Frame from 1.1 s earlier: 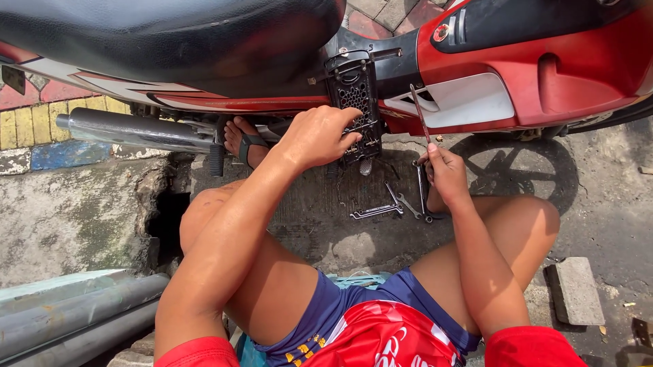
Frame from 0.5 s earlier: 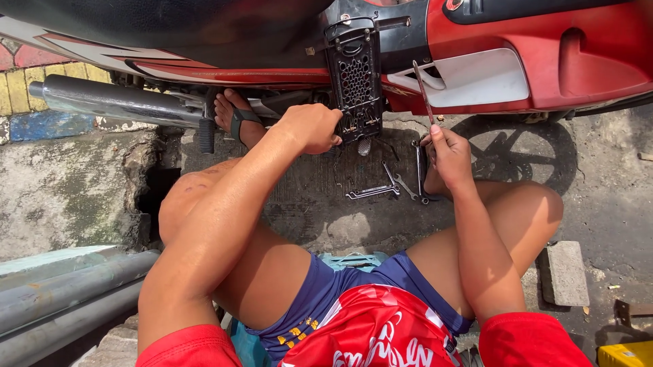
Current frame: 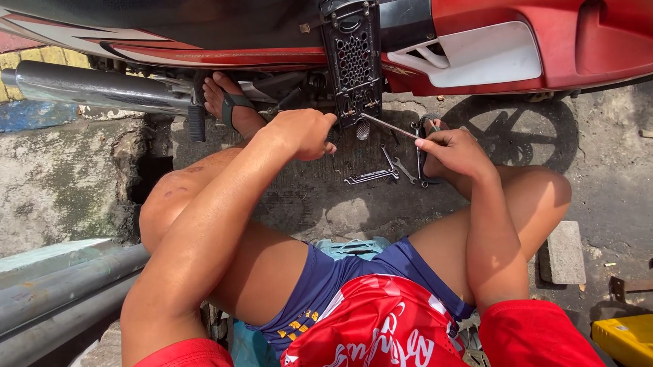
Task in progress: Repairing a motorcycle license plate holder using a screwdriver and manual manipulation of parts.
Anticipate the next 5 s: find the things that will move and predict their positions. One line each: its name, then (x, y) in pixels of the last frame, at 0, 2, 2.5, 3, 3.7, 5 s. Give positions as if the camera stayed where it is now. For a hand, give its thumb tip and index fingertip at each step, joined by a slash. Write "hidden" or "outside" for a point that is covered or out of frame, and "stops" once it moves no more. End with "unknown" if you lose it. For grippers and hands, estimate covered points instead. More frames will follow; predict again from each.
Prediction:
screwdriver with yellow-orange handle: (404, 133) (398, 167) (404, 178) (394, 166) (402, 177) (402, 180)
left hand: (334, 149)/(325, 127) (324, 130)/(326, 107) (330, 127)/(325, 105) (321, 127)/(322, 109) (329, 130)/(324, 114) (313, 122)/(324, 115)
right hand: (420, 141)/(422, 146) (416, 134)/(403, 141) (402, 187)/(397, 182) (407, 137)/(404, 140) (391, 179)/(396, 173) (390, 183)/(393, 186)

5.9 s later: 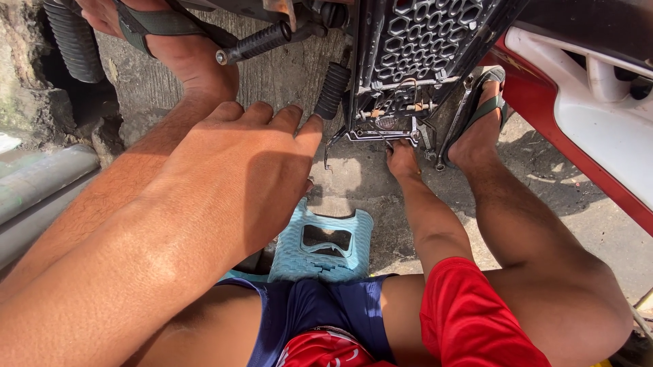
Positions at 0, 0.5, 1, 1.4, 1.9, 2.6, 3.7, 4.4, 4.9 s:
screwdriver with yellow-orange handle: (414, 141) (411, 136) (390, 160) (465, 265) (503, 321) (523, 175) (542, 208) (481, 141) (469, 145)
small metal screw: hidden hidden hidden hidden hidden (452, 162) hidden hidden (424, 156)
left hand: (279, 170)/(307, 134) (288, 177)/(304, 158) (344, 306)/(346, 249) outside/(341, 340) outside (383, 245)/(404, 241) (464, 218)/(455, 206) (438, 187)/(433, 172) (432, 194)/(421, 185)
right hand: (389, 149)/(392, 151) (391, 153)/(398, 156) (380, 181)/(390, 180) (412, 262)/(416, 254) (401, 301)/(408, 282) (458, 164)/(458, 150) (487, 185)/(487, 183) (450, 166)/(450, 125) (422, 165)/(436, 125)

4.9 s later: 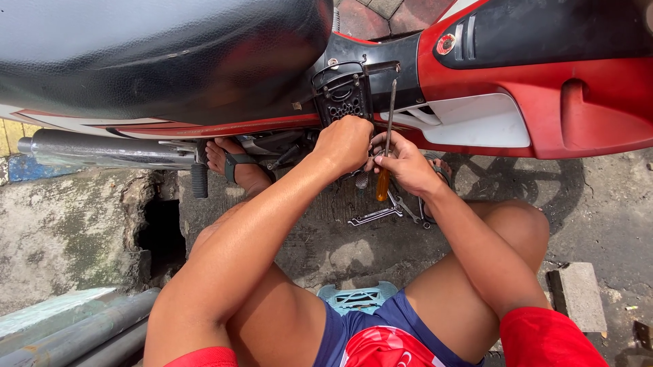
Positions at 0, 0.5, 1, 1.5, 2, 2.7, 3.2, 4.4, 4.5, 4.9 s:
screwdriver with yellow-orange handle: (388, 143) (393, 139) (395, 138) (401, 137) (390, 149) (389, 146) (409, 148) (392, 140) (390, 139) (386, 138)
small metal screw: (373, 156) (370, 153) (370, 149) (376, 140) (368, 159) hidden hidden hidden hidden hidden
left hand: (367, 144)/(365, 147) (365, 147)/(365, 151) (364, 145)/(361, 148) (356, 144)/(356, 149) (354, 161)/(352, 166) (348, 167)/(347, 170) (374, 164)/(374, 157) (368, 156)/(368, 147) stops
right hand: (375, 160)/(371, 140) (374, 153)/(373, 139) (372, 154)/(375, 139) (381, 145)/(381, 134) (373, 154)/(373, 146) (373, 150)/(374, 145) (396, 164)/(395, 156) (380, 150)/(378, 144) (378, 147)/(376, 141) (374, 146)/(371, 139)

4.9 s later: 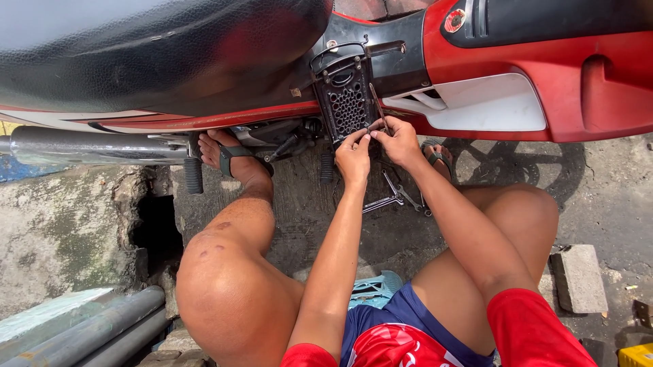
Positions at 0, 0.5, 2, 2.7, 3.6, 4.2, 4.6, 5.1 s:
screwdriver with yellow-orange handle: (385, 122) (395, 127) (418, 178) (412, 163) (409, 168) (409, 163) (399, 167) (393, 167)
right hand: (372, 131)/(369, 124) (386, 140)/(384, 128) (419, 198)/(415, 166) (426, 184)/(418, 166) (419, 190)/(413, 169) (430, 177)/(424, 159) (415, 189)/(418, 167) (409, 189)/(411, 174)

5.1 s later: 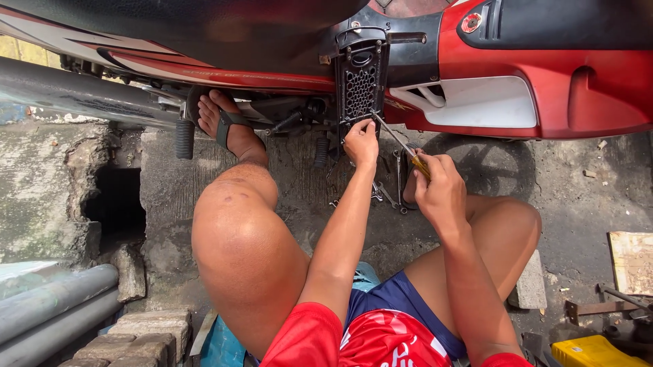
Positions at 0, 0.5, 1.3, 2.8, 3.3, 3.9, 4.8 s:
right hand: (418, 171)/(422, 157) (429, 164)/(416, 159) (420, 175)/(424, 162) (421, 169)/(433, 160) (417, 165)/(422, 169) (427, 153)/(425, 160) (422, 168)/(435, 167)

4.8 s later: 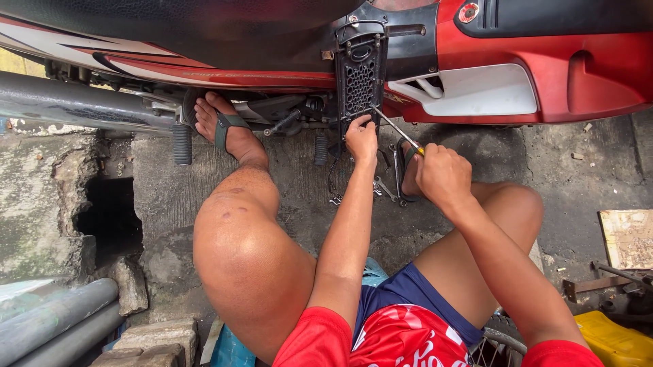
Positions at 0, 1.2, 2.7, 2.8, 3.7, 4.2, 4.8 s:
screwdriver with yellow-orange handle: (410, 141) (407, 137) (426, 130) (425, 130) (420, 130) stops
right hand: (419, 159)/(431, 158) (418, 158)/(425, 152) (422, 152)/(425, 145) stops

